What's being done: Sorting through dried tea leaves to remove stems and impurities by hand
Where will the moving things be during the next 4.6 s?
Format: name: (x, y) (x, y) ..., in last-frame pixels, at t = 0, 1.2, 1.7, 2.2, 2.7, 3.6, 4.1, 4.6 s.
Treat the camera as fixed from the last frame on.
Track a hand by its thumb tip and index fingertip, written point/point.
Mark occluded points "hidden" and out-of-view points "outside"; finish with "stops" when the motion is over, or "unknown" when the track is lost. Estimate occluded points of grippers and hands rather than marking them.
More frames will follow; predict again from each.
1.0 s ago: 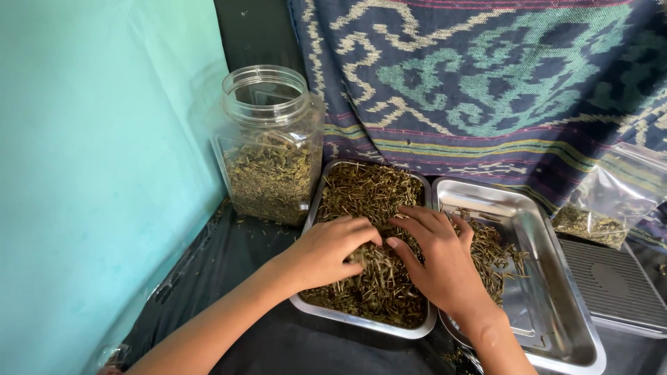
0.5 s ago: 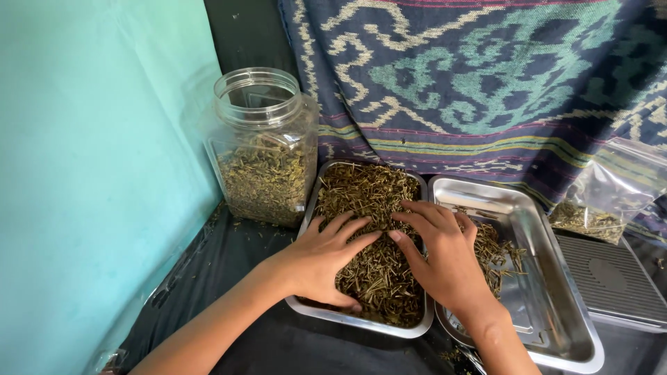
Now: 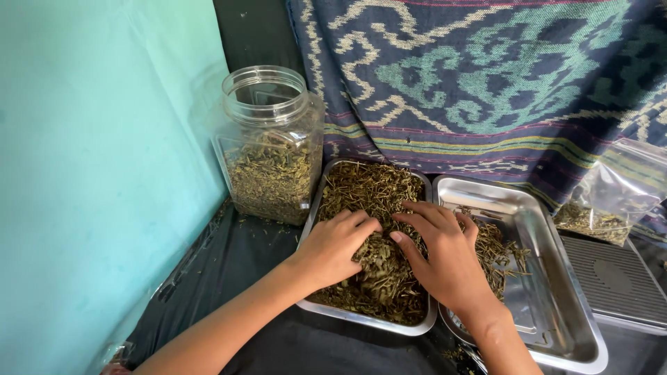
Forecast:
dried tea leaves: (375, 262) (389, 256) (376, 262) stops
thin tea stem: hidden hidden hidden (390, 250) (427, 227) hidden hidden hidden
left hand: (357, 264)/(376, 229) (386, 266)/(395, 223) (376, 232)/(384, 226) (366, 228)/(366, 228) (362, 225)/(366, 222) (357, 207)/(347, 225) (355, 209)/(354, 220) (357, 214)/(356, 221)
right hand: (395, 235)/(392, 219) (399, 234)/(397, 217) (405, 227)/(401, 213) (392, 258)/(389, 248) (440, 223)/(441, 219) (423, 244)/(420, 237) (459, 217)/(459, 215) (398, 242)/(396, 240)

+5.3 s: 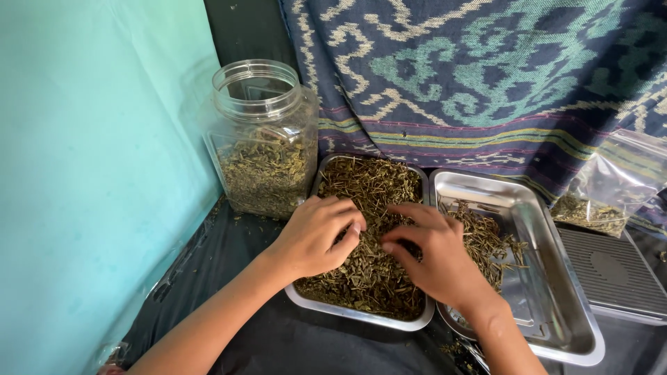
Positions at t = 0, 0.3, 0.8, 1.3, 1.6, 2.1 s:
left hand: (360, 226)/(359, 233) (365, 233)/(361, 240) (369, 230)/(368, 220) (368, 227)/(368, 219) (364, 222)/(365, 222) (380, 246)/(378, 233)
right hand: (387, 249)/(383, 247) (403, 240)/(410, 239) (437, 252)/(433, 235) (397, 246)/(381, 232) (398, 248)/(403, 246) (395, 250)/(390, 239)

